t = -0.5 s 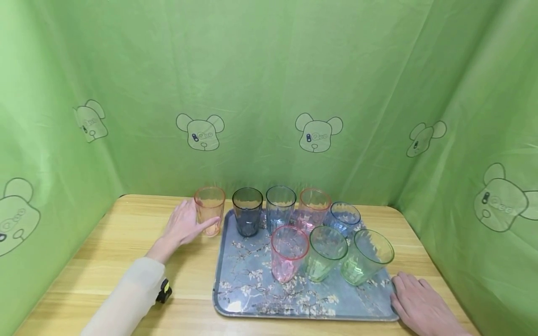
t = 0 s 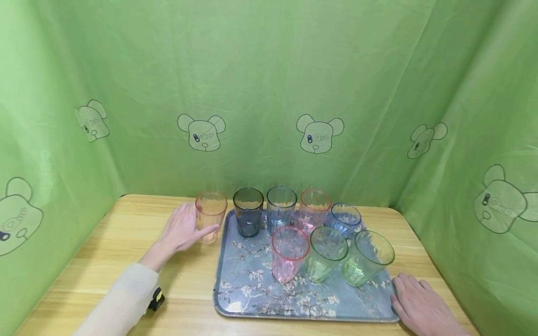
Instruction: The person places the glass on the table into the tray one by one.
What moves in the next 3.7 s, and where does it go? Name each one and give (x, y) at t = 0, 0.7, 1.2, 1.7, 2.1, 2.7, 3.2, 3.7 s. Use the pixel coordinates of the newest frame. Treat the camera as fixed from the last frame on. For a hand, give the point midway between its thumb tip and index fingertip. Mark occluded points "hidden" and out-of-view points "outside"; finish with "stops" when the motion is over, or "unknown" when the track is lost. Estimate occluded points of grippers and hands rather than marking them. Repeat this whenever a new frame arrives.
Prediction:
translucent pink glass: (211, 217) (214, 227) (224, 235) (232, 240) (239, 246) (245, 251) (246, 251) hidden
left hand: (223, 218) (225, 230) (236, 235) (243, 244) (251, 249) (256, 252) (258, 255) unknown

